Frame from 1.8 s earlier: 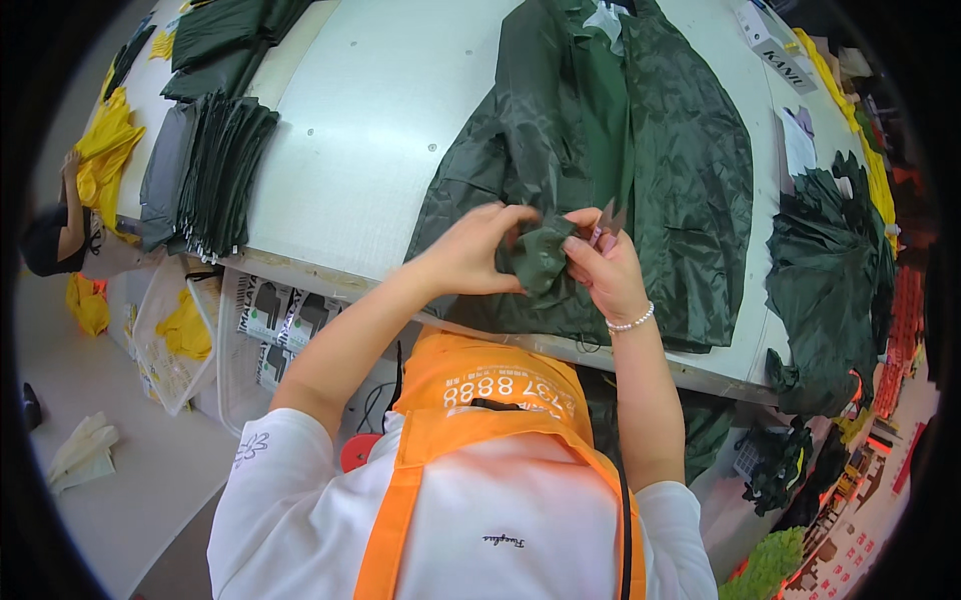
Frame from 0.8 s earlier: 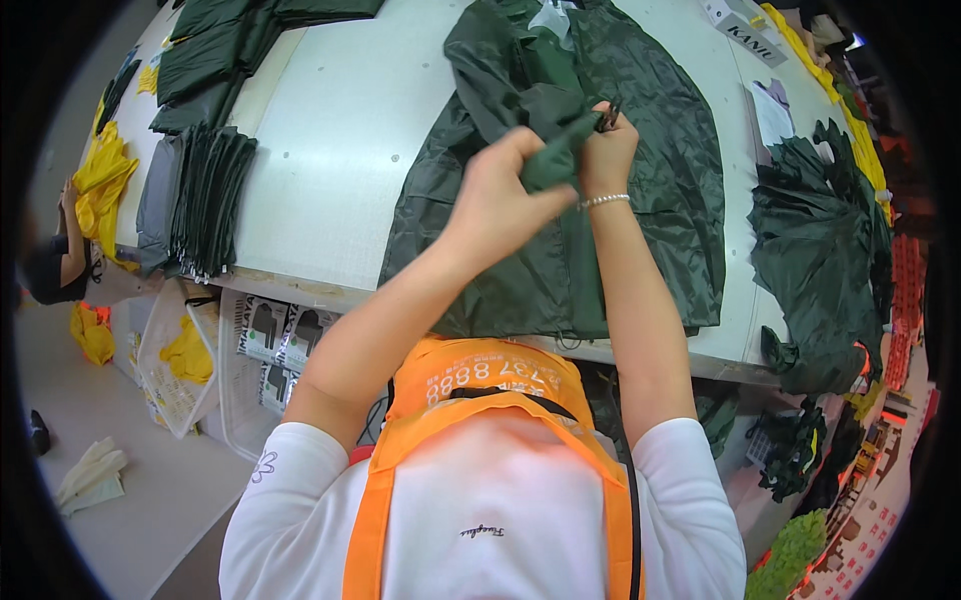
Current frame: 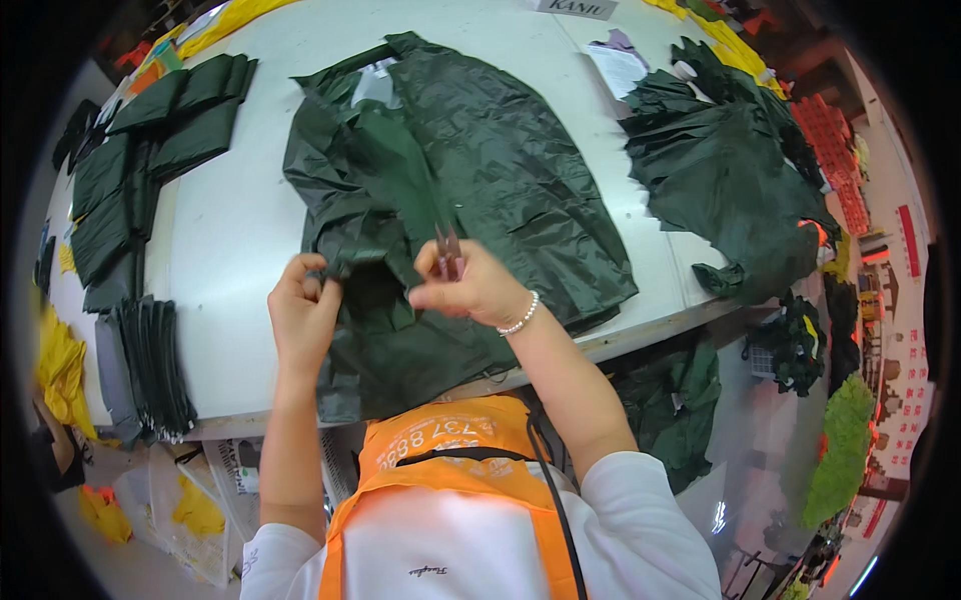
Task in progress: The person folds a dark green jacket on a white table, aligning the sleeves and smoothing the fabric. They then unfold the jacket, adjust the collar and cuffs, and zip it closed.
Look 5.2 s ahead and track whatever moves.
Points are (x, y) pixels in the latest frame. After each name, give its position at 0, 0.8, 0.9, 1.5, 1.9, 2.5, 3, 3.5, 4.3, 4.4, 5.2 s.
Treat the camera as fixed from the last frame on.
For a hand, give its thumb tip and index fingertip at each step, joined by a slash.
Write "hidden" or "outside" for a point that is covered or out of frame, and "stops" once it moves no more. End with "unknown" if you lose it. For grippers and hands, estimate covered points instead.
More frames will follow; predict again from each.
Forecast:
dark green jacket: (443, 210) (380, 231) (382, 235) (375, 249) (375, 250) (443, 241) (455, 245) (473, 239) (444, 224) (455, 218) (457, 228)
small thread snips: (447, 250) (469, 333) (471, 332) (391, 337) (396, 337) (582, 288) (585, 283) (587, 279) (630, 221) (676, 214) (595, 246)
left hand: (327, 285)/(328, 275) (362, 335)/(353, 339) (366, 339)/(355, 342) (365, 350)/(348, 361) (362, 352)/(348, 363) (266, 393)/(262, 391) (271, 429)/(259, 410) (534, 269)/(524, 221) (418, 363)/(416, 351) (424, 362)/(421, 347) (503, 221)/(541, 225)
right hand: (433, 283)/(435, 268) (440, 326)/(438, 319) (437, 328)/(438, 317) (394, 350)/(403, 332) (395, 348)/(405, 334) (565, 295)/(565, 270) (579, 295)/(580, 292) (574, 280)/(583, 292) (610, 223)/(608, 224) (657, 208)/(654, 209) (579, 254)/(570, 247)

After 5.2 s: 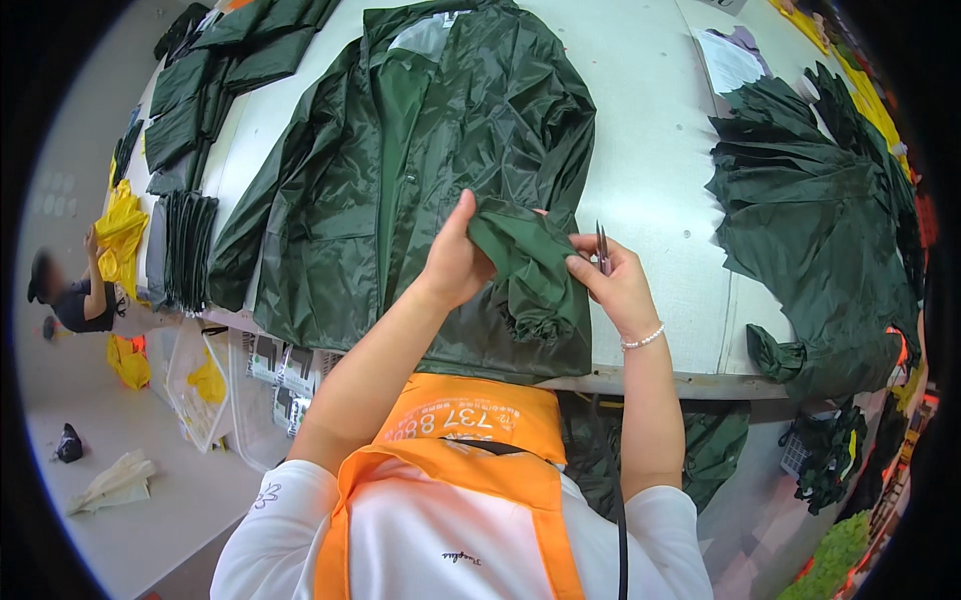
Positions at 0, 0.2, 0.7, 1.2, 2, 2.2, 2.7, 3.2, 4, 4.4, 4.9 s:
dark green jacket: (420, 187) (423, 185) (426, 183) (436, 180) (435, 185) (437, 186) (431, 187) (435, 191) (433, 199) (449, 204) (458, 211)
small thread snips: (602, 252) (639, 238) (646, 245) (668, 249) (671, 251) (654, 256) (669, 264) (657, 351) (687, 385) (670, 383) (633, 346)
left hand: (472, 190)/(533, 206) (501, 215)/(540, 210) (550, 236)/(546, 228) (554, 266)/(572, 235) (595, 277)/(593, 244) (563, 236)/(565, 219) (587, 269)/(574, 254) (571, 270)/(551, 250) (565, 299)/(560, 292) (564, 303)/(563, 299) (585, 328)/(576, 321)
right hand: (574, 255)/(571, 243) (619, 243)/(610, 236) (622, 246)/(609, 215) (654, 249)/(642, 233) (635, 246)/(654, 225) (600, 248)/(612, 221) (624, 259)/(646, 266) (618, 329)/(647, 311) (670, 350)/(679, 352) (649, 380)/(669, 360) (624, 350)/(635, 340)

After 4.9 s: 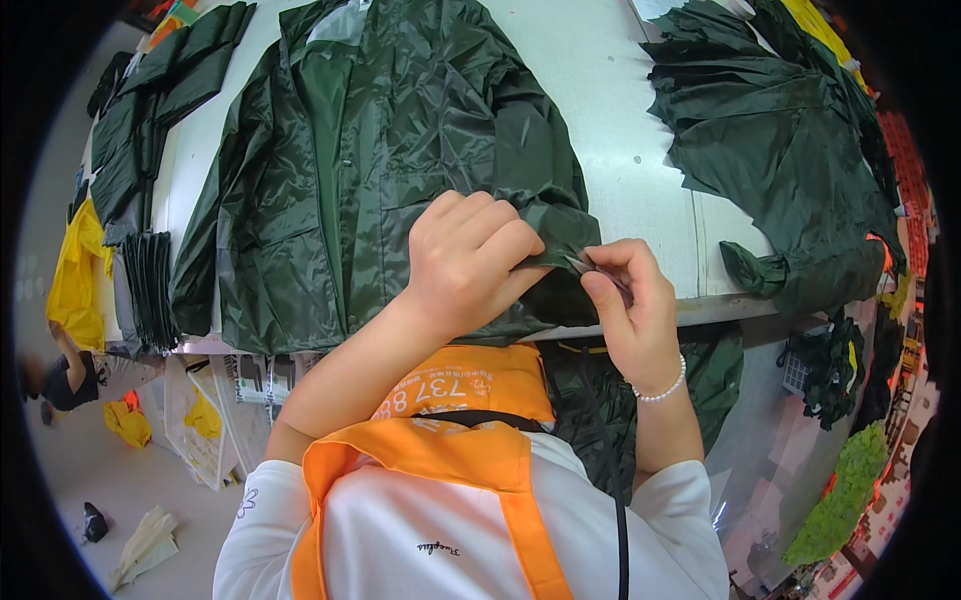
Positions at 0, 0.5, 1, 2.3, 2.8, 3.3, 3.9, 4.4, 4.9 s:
dark green jacket: (375, 168) (373, 173) (374, 199) (278, 227) (351, 209) (369, 199) (342, 218) stops
small thread snips: (593, 270) (665, 188) hidden hidden hidden hidden hidden hidden hidden
left hand: (536, 262)/(521, 252) (551, 336)/(559, 300) (304, 349)/(311, 351) (256, 314)/(263, 307) (368, 297)/(369, 300) (372, 296)/(369, 302) (349, 315)/(356, 316) (354, 317)/(366, 325) (364, 340)/(359, 351)
right hand: (584, 276)/(594, 264) (657, 195)/(664, 191) (673, 150)/(678, 134) (346, 287)/(352, 290) (403, 314)/(413, 306) (368, 325)/(376, 330) (376, 324)/(378, 325) (368, 325)/(371, 327) (373, 335)/(377, 336)

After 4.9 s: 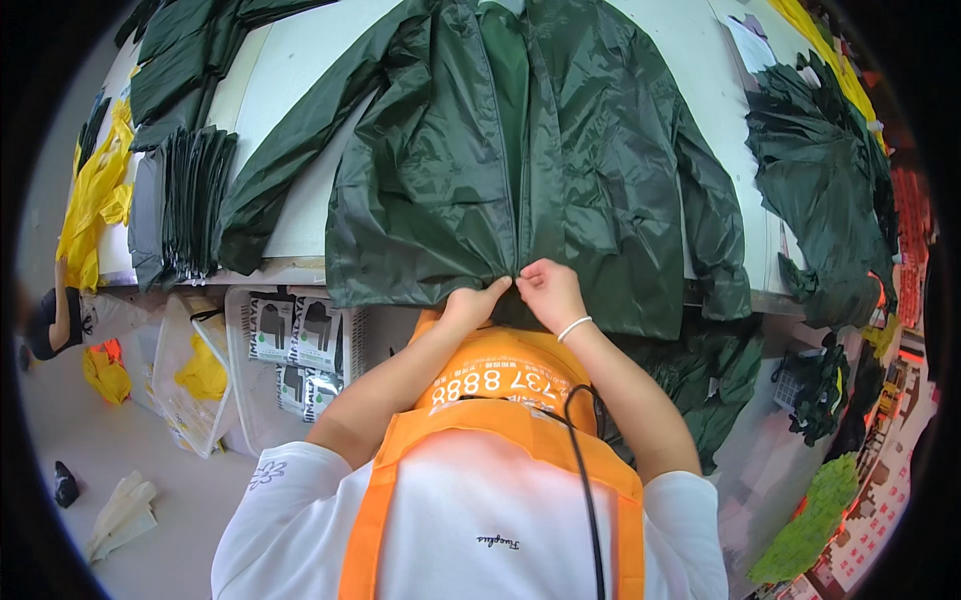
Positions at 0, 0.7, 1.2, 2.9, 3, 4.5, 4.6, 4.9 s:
dark green jacket: (514, 157) (513, 175) (509, 136) (496, 119) (495, 122) (493, 135) stops
left hand: (511, 283)/(490, 297) (524, 370)/(503, 377) (488, 81)/(472, 88) (486, 139)/(451, 153) (482, 143)/(446, 158) (488, 121)/(479, 141) stops
right hand: (520, 280)/(522, 281) (520, 11)/(522, 13) (516, 41)/(519, 43) (489, 93)/(509, 99) (490, 114)/(516, 119) (490, 138)/(496, 141) (494, 138)/(498, 139) (486, 141)/(493, 142)

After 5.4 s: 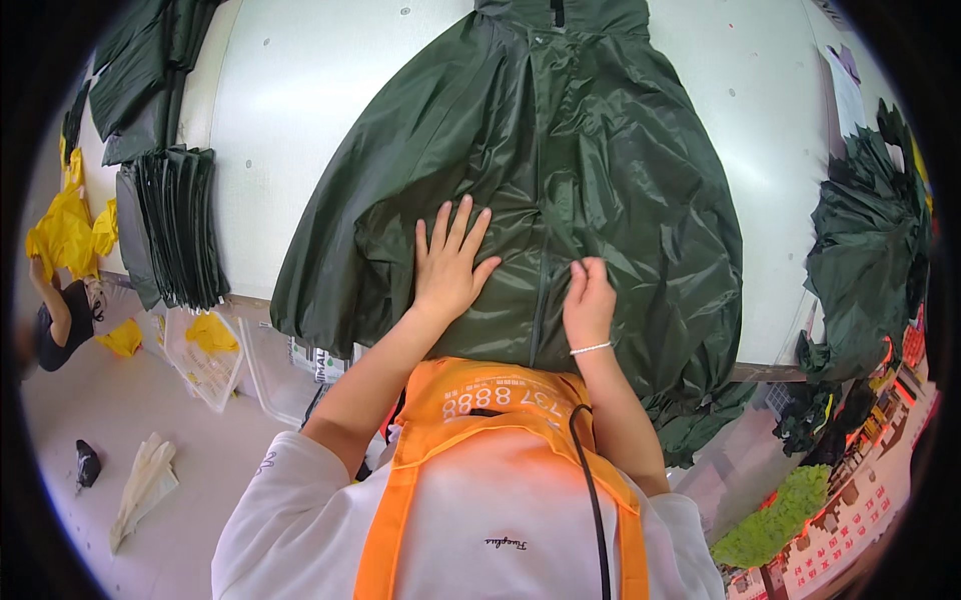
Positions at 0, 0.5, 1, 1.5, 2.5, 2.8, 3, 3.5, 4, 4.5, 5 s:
dark green jacket: (533, 192) (549, 175) (552, 171) (564, 203) (558, 196) (562, 195) (566, 210) (558, 208) (544, 188) (544, 145) (538, 147)
left hand: (494, 259)/(487, 212) (553, 212)/(551, 193) (520, 232)/(514, 231) (538, 208)/(538, 212) (540, 217)/(559, 178) (543, 209)/(565, 170) (515, 229)/(527, 189) (437, 296)/(416, 265) (444, 217)/(417, 181) (536, 147)/(497, 144) (528, 144)/(520, 162)
right hand: (575, 263)/(579, 265) (595, 192)/(600, 210) (593, 189)/(597, 208) (572, 216)/(574, 198) (593, 299)/(590, 304) (645, 417)/(643, 417) (617, 435)/(613, 439) (640, 397)/(637, 409) (602, 232)/(632, 196) (575, 151)/(580, 142) (527, 162)/(538, 156)

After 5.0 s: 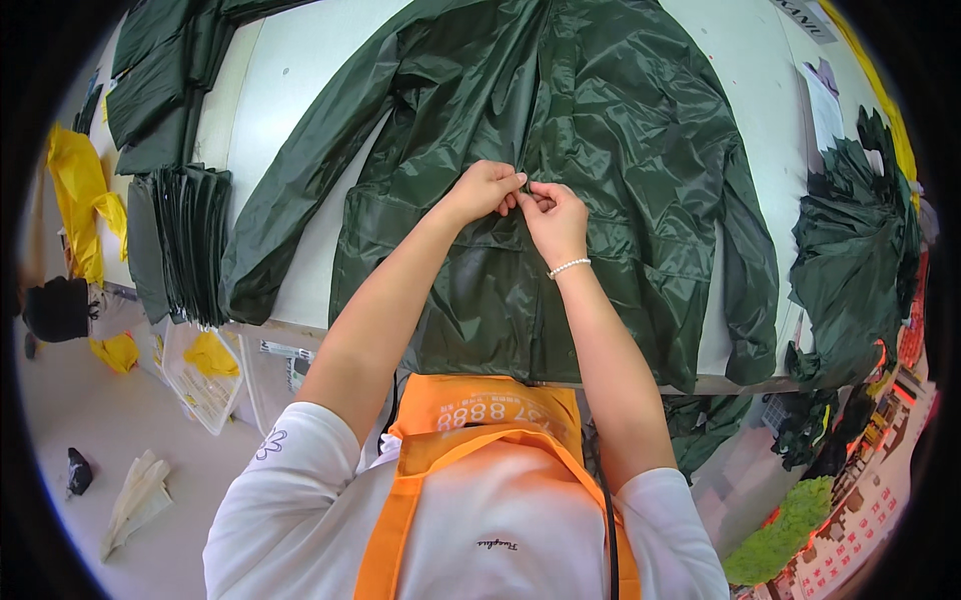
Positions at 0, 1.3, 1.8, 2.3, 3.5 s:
dark green jacket: (533, 180) (525, 216) (532, 227) (548, 216) (552, 186)
left hand: (524, 178)/(517, 195) (510, 357)/(508, 355) (506, 358)/(509, 354) (500, 354)/(504, 348) (632, 300)/(655, 245)
right hand: (523, 195)/(533, 188) (543, 363)/(540, 355) (527, 371)/(521, 365) (527, 382)/(519, 368) (792, 315)/(790, 309)

